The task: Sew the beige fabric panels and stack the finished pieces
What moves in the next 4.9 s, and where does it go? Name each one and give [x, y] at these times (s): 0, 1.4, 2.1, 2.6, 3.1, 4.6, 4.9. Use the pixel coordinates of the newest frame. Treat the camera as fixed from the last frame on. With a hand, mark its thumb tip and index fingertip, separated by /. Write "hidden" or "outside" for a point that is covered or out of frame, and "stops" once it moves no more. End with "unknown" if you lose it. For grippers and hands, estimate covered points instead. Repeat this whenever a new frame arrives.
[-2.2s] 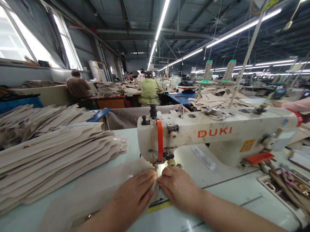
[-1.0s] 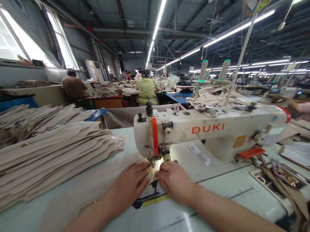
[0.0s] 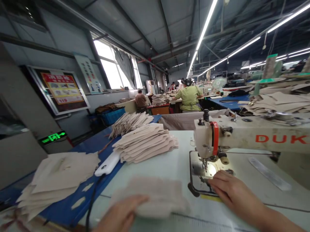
beige fabric panel with zipper: [65, 169] hidden [121, 183] [155, 189] [159, 182] [164, 173] [163, 174]
right hand: [213, 185]/[207, 189] [213, 192]/[209, 189] [213, 186]/[209, 191] [213, 183]/[208, 186] [206, 196]/[203, 196] [273, 167]/[272, 171] [274, 167]/[272, 171]

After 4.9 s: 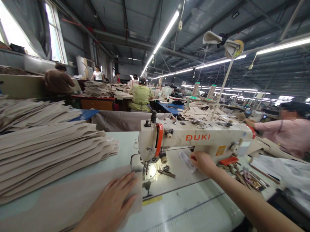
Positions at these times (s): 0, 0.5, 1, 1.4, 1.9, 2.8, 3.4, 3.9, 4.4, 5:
beige fabric panel with zipper: [80, 206] [83, 205] [82, 205] [75, 213] outside [70, 221] [72, 218] [75, 215] stops
white satin label: hidden hidden [190, 160] [185, 167] [144, 201] [138, 180] [140, 189] [141, 186] [141, 186] [112, 189]
left hand: [133, 195]/[139, 180] [134, 194]/[138, 180] [134, 195]/[138, 180] [133, 193]/[139, 178] [133, 208]/[143, 200] [132, 179]/[136, 186] [133, 187]/[139, 193] [133, 191]/[137, 197] [132, 193]/[137, 197] [130, 202]/[140, 190]
right hand: [193, 160]/[192, 163] [194, 167]/[192, 168] [194, 163]/[194, 164] [189, 175]/[186, 171] [143, 202]/[143, 190] [148, 198]/[140, 203] [143, 215]/[138, 218] [144, 214]/[138, 217] [144, 212]/[139, 215] [144, 200]/[141, 197]

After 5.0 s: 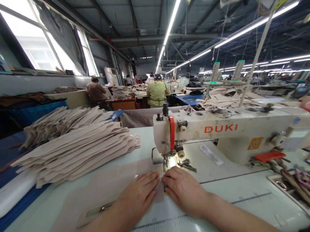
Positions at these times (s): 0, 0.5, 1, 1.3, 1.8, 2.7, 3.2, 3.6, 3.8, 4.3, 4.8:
beige fabric panel with zipper: [110, 195] [118, 187] [120, 186] [123, 181] [123, 180] [117, 183] [94, 217] [36, 131] [18, 104] [82, 131] [69, 138]
white satin label: [137, 177] [142, 170] [144, 170] [145, 166] [145, 166] [140, 178] [136, 186] hidden hidden hidden hidden
left hand: [153, 189]/[161, 180] [158, 180]/[164, 170] [161, 182]/[167, 172] [162, 177]/[168, 168] [162, 176]/[168, 168] [156, 178]/[163, 169] outside/[116, 191] unknown
right hand: [165, 189]/[162, 186] [167, 178]/[168, 178] [169, 175]/[169, 178] [171, 172]/[170, 174] [171, 174]/[170, 175] [171, 174]/[174, 180] [173, 176]/[171, 183] [171, 182]/[168, 188] [170, 182]/[168, 189] [171, 185]/[169, 191] [170, 189]/[169, 192]

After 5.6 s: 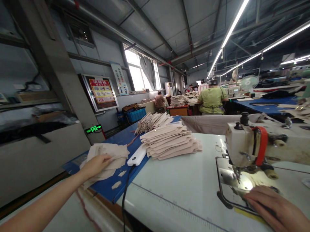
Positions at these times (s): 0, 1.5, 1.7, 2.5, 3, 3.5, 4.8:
beige fabric panel with zipper: [108, 155] hidden [97, 132] [190, 188] [192, 174] [191, 169] [193, 175]
right hand: [249, 203]/[243, 200] [248, 204]/[243, 200] [248, 203]/[243, 201] [250, 191]/[248, 199] [240, 206]/[236, 207] [243, 203]/[239, 206] outside

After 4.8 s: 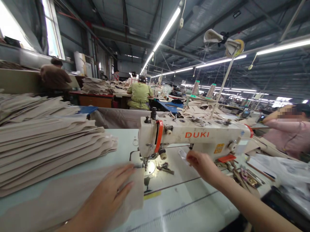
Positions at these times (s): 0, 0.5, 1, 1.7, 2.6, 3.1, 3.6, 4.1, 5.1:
beige fabric panel with zipper: [82, 203] [69, 213] [69, 213] [71, 212] [74, 206] [81, 203] [77, 206] [78, 206] [82, 202]
white satin label: [185, 156] [132, 185] [138, 185] [134, 183] [139, 185] [141, 181] [140, 182] [133, 180] [119, 176]
left hand: [133, 181]/[136, 171] [132, 181]/[135, 173] [135, 185]/[141, 185] [127, 185]/[130, 190] [131, 184]/[137, 188] [135, 182]/[139, 186] [135, 181]/[140, 184] [134, 183]/[139, 186] [139, 188]/[144, 177]
right hand: [189, 161]/[187, 164] [145, 186]/[144, 185] [136, 182]/[140, 178] [138, 220]/[134, 212] [141, 210]/[139, 209] [142, 210]/[136, 210] [143, 208]/[135, 208] [145, 201]/[138, 203] [148, 181]/[148, 183]

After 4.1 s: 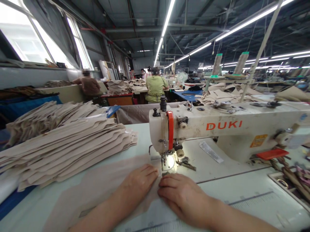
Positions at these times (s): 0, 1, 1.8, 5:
beige fabric panel with zipper: [107, 195] [111, 191] [117, 183] [65, 133]
white satin label: [152, 174] [139, 170] [142, 164] hidden
left hand: [153, 177]/[159, 179] [159, 182]/[163, 170] [160, 177]/[166, 166] unknown
right hand: [164, 197]/[158, 197] [167, 176]/[167, 177] [168, 169]/[169, 173] [169, 189]/[165, 188]

